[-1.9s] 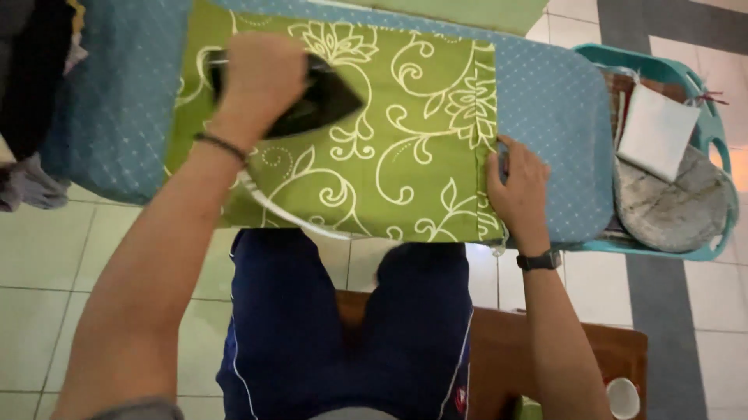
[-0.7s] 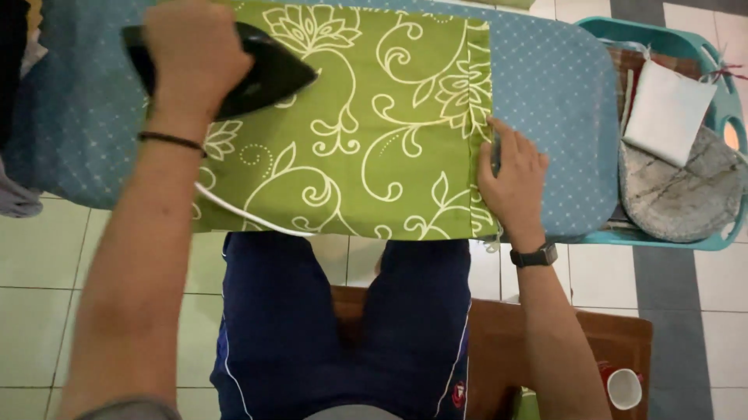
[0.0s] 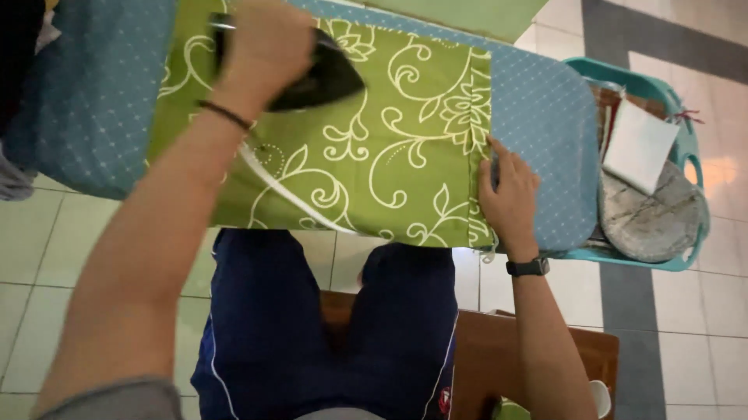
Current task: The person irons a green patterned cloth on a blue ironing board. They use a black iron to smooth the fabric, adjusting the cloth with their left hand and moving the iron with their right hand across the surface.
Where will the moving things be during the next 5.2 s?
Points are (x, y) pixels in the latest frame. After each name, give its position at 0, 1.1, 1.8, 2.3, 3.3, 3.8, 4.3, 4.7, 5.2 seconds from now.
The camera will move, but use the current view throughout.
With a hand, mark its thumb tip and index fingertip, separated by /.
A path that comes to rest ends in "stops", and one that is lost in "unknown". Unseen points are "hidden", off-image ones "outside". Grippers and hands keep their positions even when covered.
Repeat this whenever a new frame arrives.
black clothes iron: (288, 65) (223, 54) (364, 60) (266, 36) hidden hidden (289, 19) (387, 58) (245, 60)
left hand: (295, 34)/(292, 47) (244, 26)/(223, 28) (381, 25)/(379, 36) (420, 30)/(415, 46) unknown

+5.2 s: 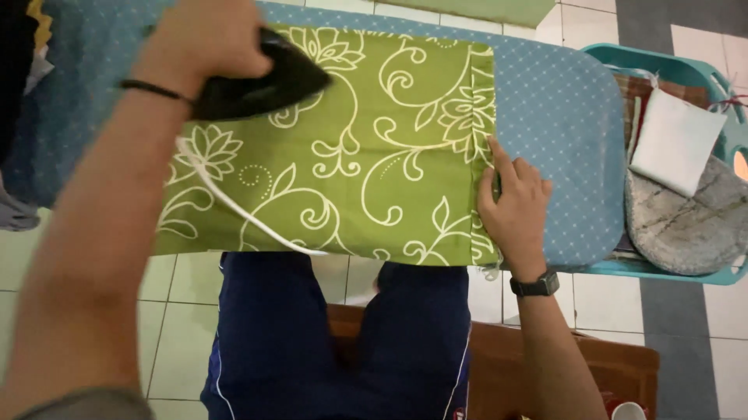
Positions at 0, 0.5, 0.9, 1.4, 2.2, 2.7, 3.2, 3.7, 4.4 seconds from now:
black clothes iron: (240, 75) (379, 81) (232, 83) (406, 102) (375, 107) (236, 122) (362, 125) (321, 118) (307, 117)
left hand: (265, 62)/(247, 48) (406, 56)/(403, 54) (244, 59)/(228, 61) (432, 75)/(428, 85) (403, 88)/(393, 91) (259, 103)/(245, 100) (391, 107)/(379, 110) (341, 89)/(334, 87) (319, 94)/(311, 99)
right hand: (489, 175)/(491, 142) (494, 168)/(498, 141) (493, 168)/(498, 144) (494, 169)/(499, 147) (495, 165)/(503, 145) (492, 168)/(498, 149) (495, 163)/(501, 145) stops

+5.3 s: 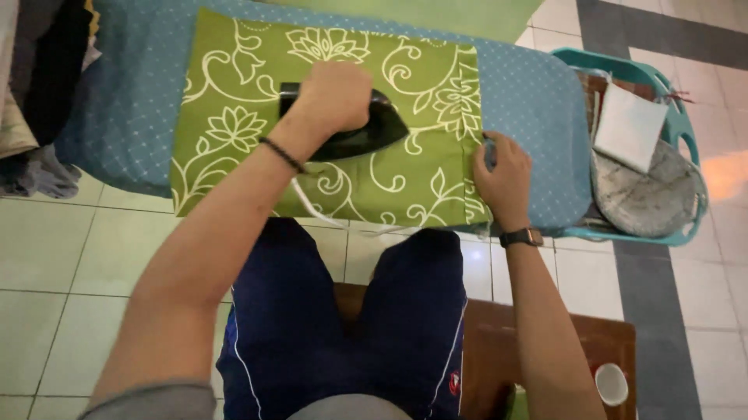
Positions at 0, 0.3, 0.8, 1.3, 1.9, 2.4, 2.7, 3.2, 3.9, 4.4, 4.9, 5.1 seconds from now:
black clothes iron: (342, 123) (313, 124) (371, 148) (290, 154) (328, 165) (378, 169) (346, 174) (374, 182) (370, 190) (308, 194) (362, 176) (316, 167)
left hand: (363, 104)/(353, 107) (336, 105)/(324, 108) (387, 137)/(380, 138) (305, 145)/(296, 143) (342, 153)/(336, 151) (397, 155)/(394, 158) (363, 159)/(357, 162) (393, 171)/(390, 174) (391, 182)/(389, 190) (327, 180)/(319, 188) (381, 159)/(378, 165) (330, 153)/(324, 157)
right hand: (480, 150)/(481, 138) (478, 152)/(480, 140) (481, 150)/(482, 138) (478, 151)/(481, 140) (479, 150)/(482, 140) (466, 222)/(488, 211) (478, 218)/(488, 211) (476, 221)/(487, 211) (475, 222)/(486, 212) (478, 225)/(490, 218) (470, 219)/(470, 203) (478, 207)/(475, 194)

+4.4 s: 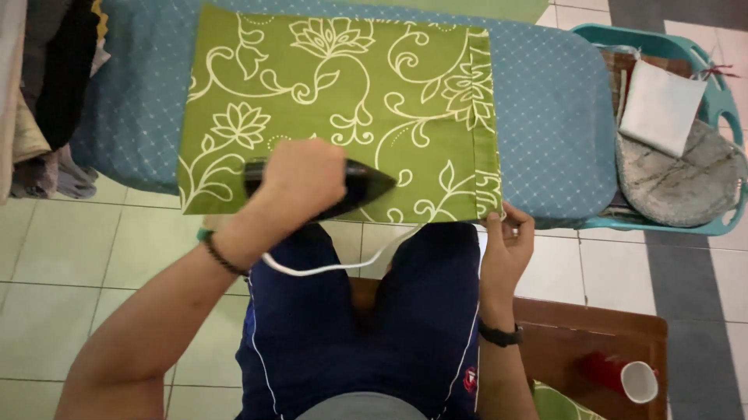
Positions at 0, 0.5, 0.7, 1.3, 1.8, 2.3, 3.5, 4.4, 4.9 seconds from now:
black clothes iron: (318, 188) (373, 168) (326, 160) (402, 149) (274, 122) (376, 118) (268, 97) (281, 79) (399, 86)
left hand: (336, 173)/(329, 181) (391, 150)/(388, 156) (339, 145)/(333, 150) (419, 134)/(417, 138) (294, 106)/(282, 113) (395, 94)/(385, 101) (290, 81)/(279, 80) (292, 58)/(287, 58) (427, 73)/(416, 73)
right hand: (493, 216)/(506, 209) (485, 210)/(484, 193) (493, 197)/(490, 184) (494, 136)/(498, 127) (492, 144)/(496, 132) (494, 143)/(496, 131) stops

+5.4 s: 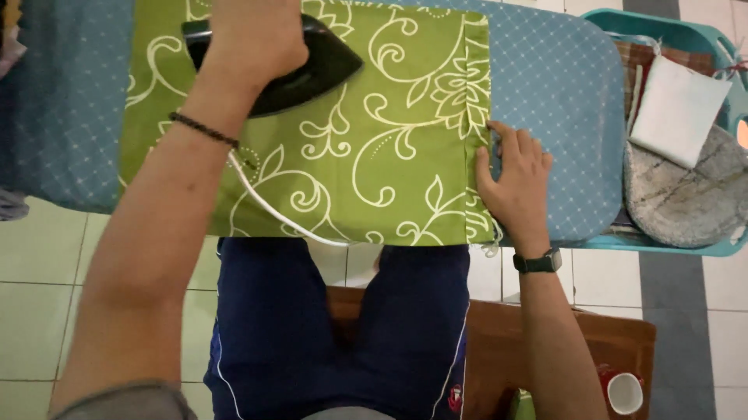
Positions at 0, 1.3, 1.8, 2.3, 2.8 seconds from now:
black clothes iron: (273, 64) hidden hidden (371, 20) (474, 54)
right hand: (482, 151)/(488, 129) (480, 151)/(485, 129) (472, 156)/(482, 134) (472, 153)/(482, 129) (534, 194)/(517, 198)

